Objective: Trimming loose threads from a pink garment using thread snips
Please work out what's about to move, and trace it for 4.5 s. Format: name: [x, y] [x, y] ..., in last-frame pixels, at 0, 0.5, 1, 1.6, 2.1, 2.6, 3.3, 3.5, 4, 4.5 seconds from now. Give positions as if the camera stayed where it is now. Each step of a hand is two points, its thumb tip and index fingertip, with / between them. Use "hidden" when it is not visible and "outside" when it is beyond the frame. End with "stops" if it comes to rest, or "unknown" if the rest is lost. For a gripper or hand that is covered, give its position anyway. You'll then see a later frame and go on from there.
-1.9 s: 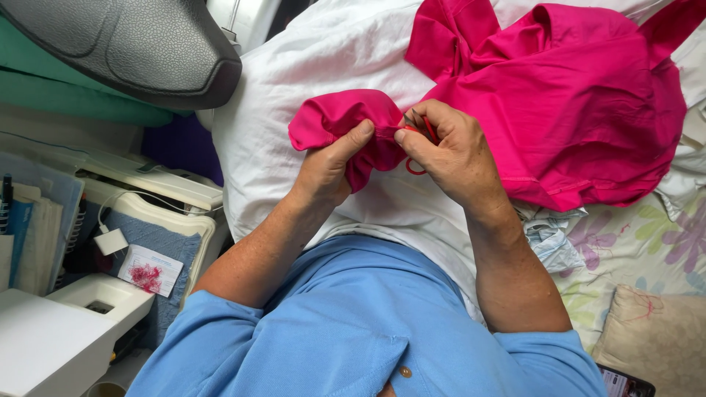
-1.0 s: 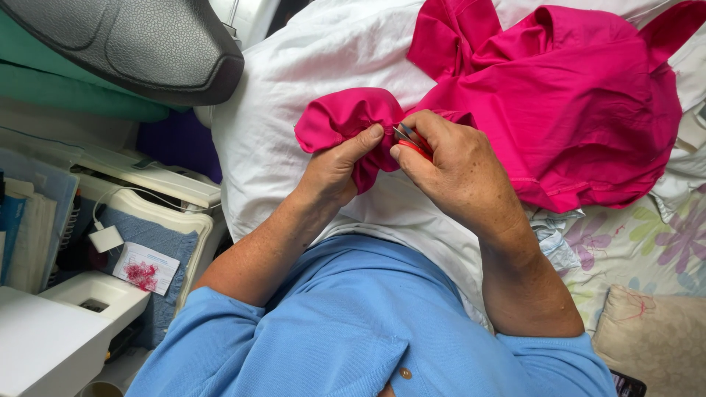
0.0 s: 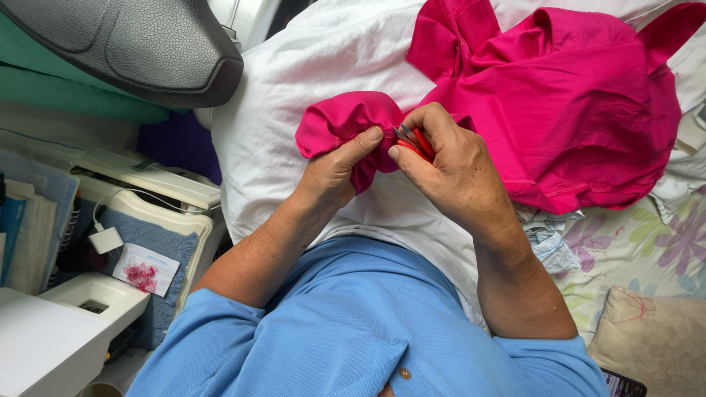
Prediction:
red thread snips: [417, 143] [444, 142] [441, 124] [424, 150] [456, 151] [447, 131] [423, 147] [424, 148] [424, 148] [418, 146]
left hand: [382, 132]/[387, 117] [379, 130]/[383, 114] [394, 130]/[396, 113] [389, 132]/[385, 113] [379, 121]/[374, 104] [391, 126]/[391, 114] [386, 131]/[390, 115] [381, 132]/[394, 130] [383, 136]/[391, 136] [384, 135]/[402, 130]
right hand: [398, 150]/[401, 132] [426, 123]/[438, 105] [418, 125]/[421, 99] [406, 128]/[406, 131] [427, 136]/[424, 127] [411, 125]/[407, 112] [406, 158]/[406, 138] [408, 155]/[406, 144] [408, 157]/[408, 151] [407, 151]/[408, 130]

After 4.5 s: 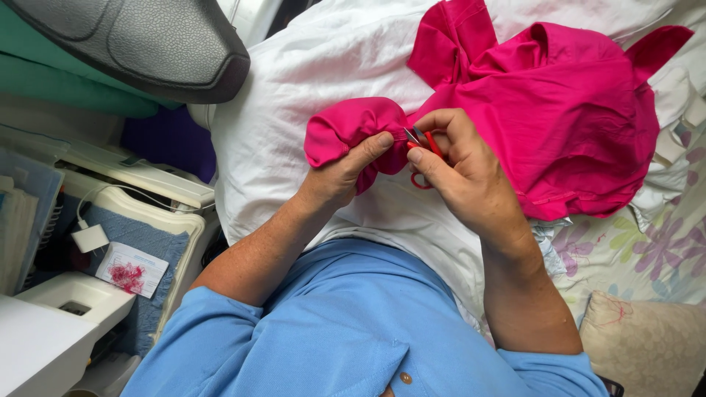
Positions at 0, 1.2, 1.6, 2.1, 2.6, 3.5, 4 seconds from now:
red thread snips: [425, 148] [432, 146] [432, 166] [453, 133] [445, 122] [430, 156] [430, 156]
left hand: [390, 135]/[407, 131] [412, 142]/[412, 126] [402, 142]/[412, 169] [405, 131]/[408, 121] [403, 131]/[405, 122] [398, 131]/[403, 120] [398, 137]/[401, 128]
right hand: [413, 152]/[415, 131] [423, 146]/[426, 122] [418, 155]/[416, 131] [425, 135]/[433, 108] [417, 130]/[421, 106] [411, 164]/[409, 150] [412, 159]/[410, 148]

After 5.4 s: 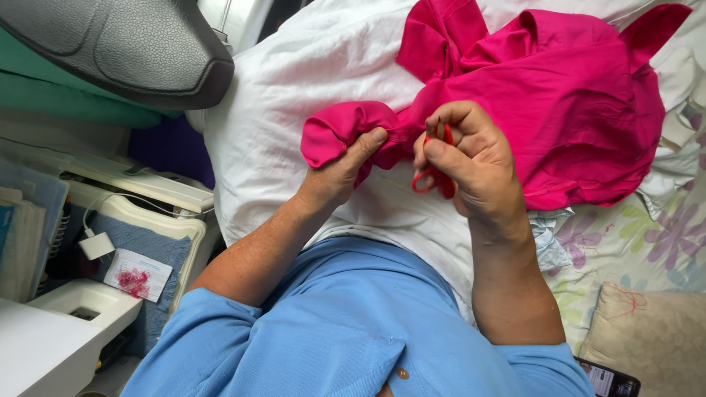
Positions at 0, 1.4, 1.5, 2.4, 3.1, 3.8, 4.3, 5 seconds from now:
pink garment: [521, 110] [556, 116] [522, 116] [538, 135] [538, 137] [537, 111] [540, 109] [547, 109]
red thread snips: [439, 157] [466, 148] [553, 158] [654, 253] [414, 150] [387, 78] [387, 76] [381, 66]
shorter black remote control: hidden hidden hidden [560, 374] [560, 374] [541, 363] [530, 360] outside
left hand: [397, 128]/[399, 131] [385, 101]/[385, 100] [373, 94]/[378, 99] [387, 90]/[391, 100] [403, 109]/[418, 103] [371, 36]/[378, 35] [377, 31]/[380, 34] [370, 22]/[373, 18]
right hand: [427, 146]/[432, 120] [452, 106]/[457, 107] [558, 110]/[563, 114] [643, 253]/[659, 249] [417, 134]/[434, 93] [521, 362]/[546, 369] [520, 363]/[541, 372] outside

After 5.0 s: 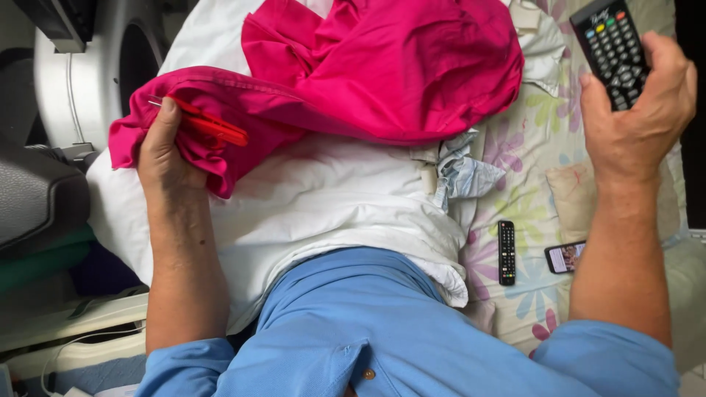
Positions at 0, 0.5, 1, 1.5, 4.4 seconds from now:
pink garment: [359, 77] [362, 70] [360, 73] [345, 84] [353, 76]
shorter black remote control: [613, 55] [594, 10] outside [493, 148] hidden

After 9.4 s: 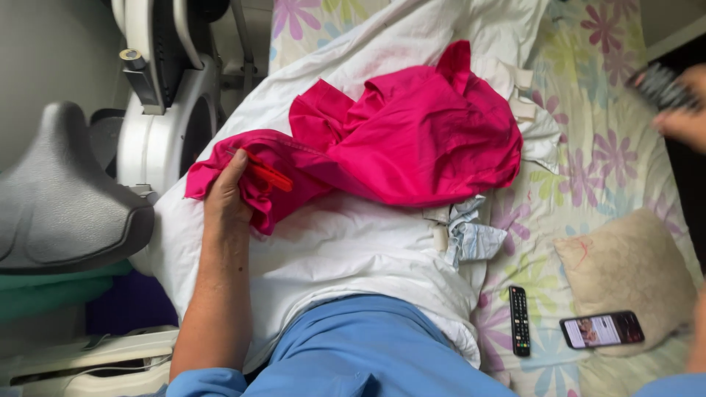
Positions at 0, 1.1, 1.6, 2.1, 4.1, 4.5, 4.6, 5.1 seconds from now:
shorter black remote control: [664, 88] [536, 288] [530, 303] [543, 315] stops
right hand: [655, 119]/[669, 88] [528, 299]/[548, 289] [521, 311]/[541, 304] [530, 324]/[528, 320] unknown

